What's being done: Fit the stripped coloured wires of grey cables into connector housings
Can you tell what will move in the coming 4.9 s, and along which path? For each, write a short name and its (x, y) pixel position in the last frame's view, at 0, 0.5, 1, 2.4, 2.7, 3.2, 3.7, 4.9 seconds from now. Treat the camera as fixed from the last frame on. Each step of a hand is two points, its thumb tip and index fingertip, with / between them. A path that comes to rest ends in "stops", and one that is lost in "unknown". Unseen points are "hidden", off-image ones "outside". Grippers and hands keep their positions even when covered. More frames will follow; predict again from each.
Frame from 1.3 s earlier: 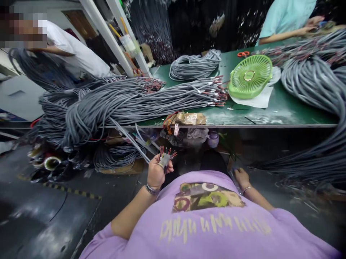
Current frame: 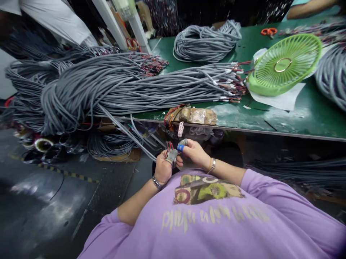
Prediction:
bunch of grey cables with stripped coloured wires: (171, 154) (174, 156) (171, 153) (174, 144) (173, 145) (174, 148) (174, 145) (173, 144)
left hand: (176, 150)/(177, 155) (179, 154)/(178, 159) (175, 150)/(176, 156) (179, 141)/(180, 147) (177, 142)/(178, 147) (177, 144)/(177, 149) (178, 141)/(179, 146) (176, 140)/(177, 146)
right hand: (177, 147)/(181, 148) (176, 149)/(179, 150) (182, 140)/(185, 145) (186, 120)/(177, 131) (188, 121)/(177, 133) (184, 121)/(177, 132) (182, 119)/(177, 128) (184, 119)/(177, 128)

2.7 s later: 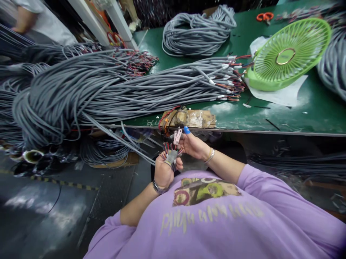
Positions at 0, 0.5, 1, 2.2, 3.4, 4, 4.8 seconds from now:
right hand: (184, 125)/(174, 139) (181, 126)/(174, 138) (178, 125)/(174, 134) (180, 124)/(174, 134) (179, 124)/(174, 135) (177, 139)/(177, 149) (181, 152)/(181, 152)

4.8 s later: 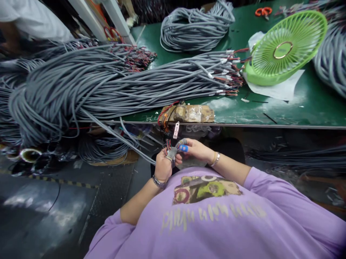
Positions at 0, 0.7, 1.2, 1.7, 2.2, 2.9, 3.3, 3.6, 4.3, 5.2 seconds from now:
left hand: (177, 148)/(177, 153) (172, 148)/(175, 153) (169, 146)/(171, 150) (174, 149)/(176, 153) (172, 148)/(174, 152) (175, 144)/(174, 148) (173, 144)/(173, 148) (173, 144)/(174, 148) (171, 147)/(171, 151) (173, 144)/(174, 148)
right hand: (180, 146)/(180, 147) (174, 143)/(180, 146) (174, 146)/(180, 147) (172, 145)/(178, 145) (175, 140)/(181, 142) (176, 122)/(177, 132) (176, 123)/(175, 131) (178, 121)/(174, 131) (180, 121)/(175, 134) (177, 120)/(173, 131)

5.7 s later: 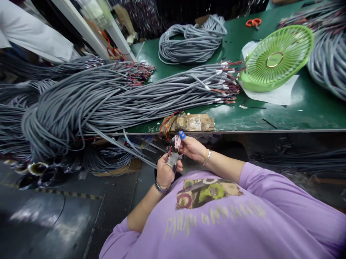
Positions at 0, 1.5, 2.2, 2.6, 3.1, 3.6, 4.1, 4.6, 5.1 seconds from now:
bunch of grey cables with stripped coloured wires: (172, 158) (170, 161) (170, 158) (172, 158) (171, 160) (173, 158) (172, 159) (176, 163) (178, 164)
left hand: (177, 154)/(177, 158) (176, 157)/(179, 163) (176, 155)/(179, 159) (177, 156)/(180, 160) (176, 157)/(180, 163) (178, 156)/(181, 162) (178, 157)/(180, 162) (182, 160)/(181, 166) (184, 160)/(182, 166)
right hand: (179, 130)/(177, 141) (178, 132)/(176, 141) (179, 134)/(175, 138) (182, 132)/(176, 140) (180, 134)/(177, 142) (179, 131)/(176, 139) (183, 131)/(177, 143) (184, 154)/(186, 156) (180, 149)/(183, 151)

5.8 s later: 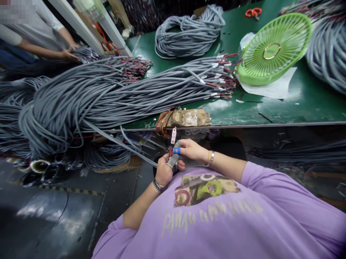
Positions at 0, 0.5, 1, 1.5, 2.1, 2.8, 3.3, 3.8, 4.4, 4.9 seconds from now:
bunch of grey cables with stripped coloured wires: (172, 158) (166, 156) (166, 155) (164, 155) (166, 152) (170, 153) (169, 154) (169, 153) (169, 155) (165, 152)
left hand: (177, 155)/(179, 160) (170, 151)/(173, 155) (170, 152)/(174, 156) (167, 151)/(171, 154) (171, 148)/(176, 153) (176, 150)/(178, 156) (173, 149)/(176, 154) (173, 148)/(177, 154) (173, 151)/(177, 156) (169, 148)/(172, 152)
right hand: (173, 151)/(178, 151) (174, 149)/(179, 149) (174, 149)/(178, 148) (174, 148)/(179, 148) (175, 131)/(179, 137) (177, 124)/(173, 136) (175, 129)/(174, 137) (176, 127)/(176, 137) (179, 124)/(172, 136) (174, 127)/(173, 136)

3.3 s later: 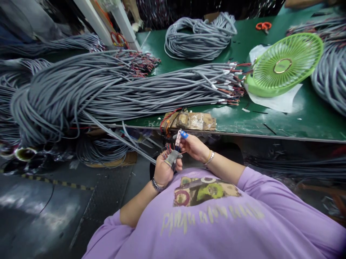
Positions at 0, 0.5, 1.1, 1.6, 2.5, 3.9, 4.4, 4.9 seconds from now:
left hand: (177, 151)/(179, 156) (177, 150)/(179, 156) (177, 153)/(179, 158) (172, 150)/(175, 153) (172, 153)/(173, 156) (175, 156)/(174, 155) (176, 152)/(176, 150) (186, 164)/(181, 146)
right hand: (180, 131)/(177, 139) (182, 129)/(180, 139) (184, 126)/(175, 138) (180, 129)/(177, 138) (185, 128)/(178, 139) (185, 128)/(179, 139) (184, 142)/(186, 145) (176, 165)/(176, 159)

